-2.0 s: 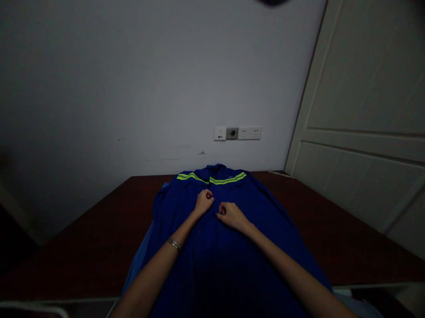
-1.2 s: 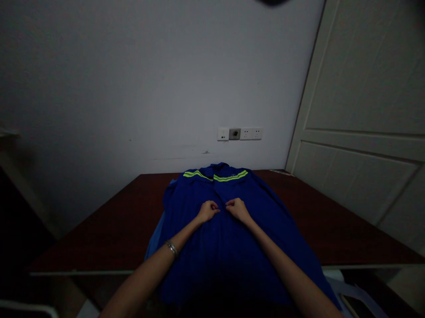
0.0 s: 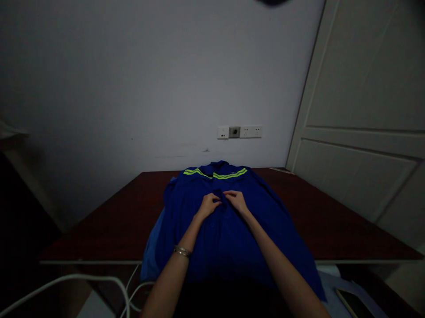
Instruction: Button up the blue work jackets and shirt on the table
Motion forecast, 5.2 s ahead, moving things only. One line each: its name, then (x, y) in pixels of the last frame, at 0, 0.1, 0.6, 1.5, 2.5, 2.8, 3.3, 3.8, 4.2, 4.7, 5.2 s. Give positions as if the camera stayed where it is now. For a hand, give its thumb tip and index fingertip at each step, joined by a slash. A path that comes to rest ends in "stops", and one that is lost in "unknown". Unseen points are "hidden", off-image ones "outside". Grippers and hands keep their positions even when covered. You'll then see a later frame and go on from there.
left hand: (220, 203)/(221, 200) (220, 204)/(220, 201) (218, 201)/(221, 201) (218, 201)/(220, 205) (219, 199)/(219, 201) (218, 200)/(219, 201) (219, 200)/(220, 202) (219, 201)/(221, 201) (214, 215)/(217, 216) (209, 229)/(210, 228) (208, 227)/(208, 226)

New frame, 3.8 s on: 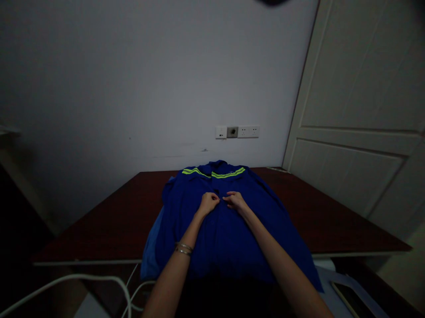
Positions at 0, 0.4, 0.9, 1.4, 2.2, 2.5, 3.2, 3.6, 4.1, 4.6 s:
left hand: (218, 200)/(220, 200) (213, 213)/(216, 214) (208, 227)/(210, 226) (207, 225)/(208, 224) (219, 219)/(221, 219) (222, 216)/(223, 216) (219, 223)/(221, 222) (217, 218)/(218, 217) (220, 215)/(223, 216) (218, 220)/(220, 221)

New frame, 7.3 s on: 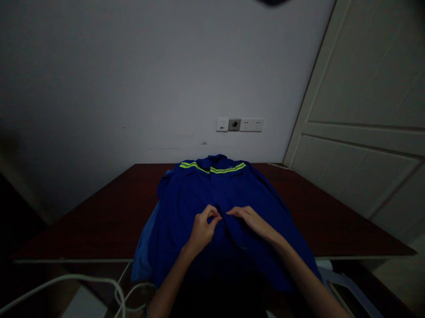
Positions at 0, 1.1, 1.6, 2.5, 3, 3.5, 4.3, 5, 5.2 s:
left hand: (220, 217)/(219, 218) (218, 220)/(219, 222) (216, 218)/(215, 222) (218, 219)/(215, 225) (222, 218)/(220, 223) (217, 223)/(219, 227) (202, 248)/(207, 247) (204, 262)/(210, 252) (203, 260)/(210, 255)
right hand: (234, 214)/(224, 217) (228, 221)/(223, 220) (225, 220)/(222, 219) (227, 220)/(223, 222) (228, 219)/(225, 221) (227, 220)/(225, 221) (248, 238)/(243, 221) (251, 232)/(246, 215) (251, 239)/(246, 221)

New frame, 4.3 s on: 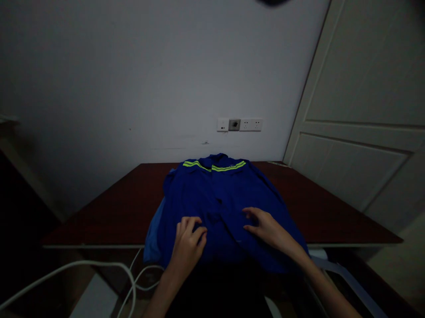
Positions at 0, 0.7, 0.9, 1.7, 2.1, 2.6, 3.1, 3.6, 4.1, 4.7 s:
left hand: (205, 234)/(209, 234) (207, 247)/(212, 240) (206, 245)/(212, 242) (209, 243)/(213, 235) (223, 228)/(227, 221) (227, 225)/(233, 224) (232, 223)/(238, 223) (231, 223)/(238, 222) (228, 224)/(226, 216) (226, 222)/(223, 211)
right hand: (246, 226)/(242, 212) (248, 221)/(244, 207) (248, 227)/(244, 212) (247, 211)/(247, 207) (243, 203)/(242, 200) (244, 204)/(243, 201) (236, 208)/(231, 207) (235, 216)/(232, 212) (235, 217)/(230, 214) (234, 218)/(229, 221)

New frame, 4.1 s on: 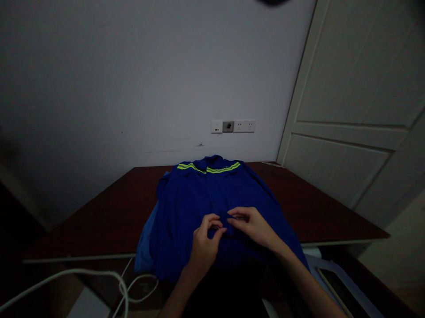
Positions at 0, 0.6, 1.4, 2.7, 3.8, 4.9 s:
left hand: (222, 228)/(220, 219) (220, 225)/(217, 215) (219, 225)/(220, 213) (222, 229)/(224, 221) (221, 219)/(223, 220) (176, 152)/(177, 152)
right hand: (228, 220)/(224, 217) (228, 222)/(223, 224) (228, 220)/(227, 229) (228, 219)/(225, 222) (223, 214)/(224, 215) (218, 256)/(214, 256)

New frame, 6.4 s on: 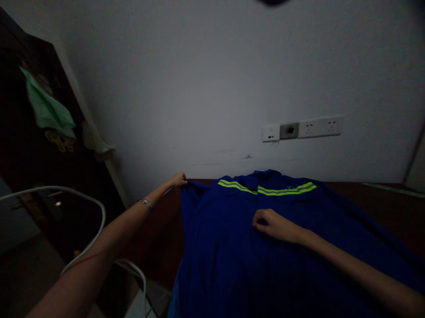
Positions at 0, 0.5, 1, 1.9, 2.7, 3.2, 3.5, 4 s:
dark blue work jacket with neon stripes: (270, 246) (268, 245) (267, 244) (276, 241) (280, 245) (279, 230) (279, 223) (277, 217)
left hand: (188, 185)/(186, 184) (186, 229)/(177, 233) (158, 203)/(154, 205) (241, 215)/(244, 217) (269, 197)/(268, 191) (273, 167)/(269, 164) (269, 156)/(265, 156) (240, 154)/(236, 155)
right hand: (257, 225)/(253, 228) (249, 215)/(246, 217) (263, 207)/(261, 211) (272, 178)/(260, 187) (270, 176)/(266, 180) (270, 146)/(259, 153) (270, 150)/(267, 152) (274, 166)/(277, 170)

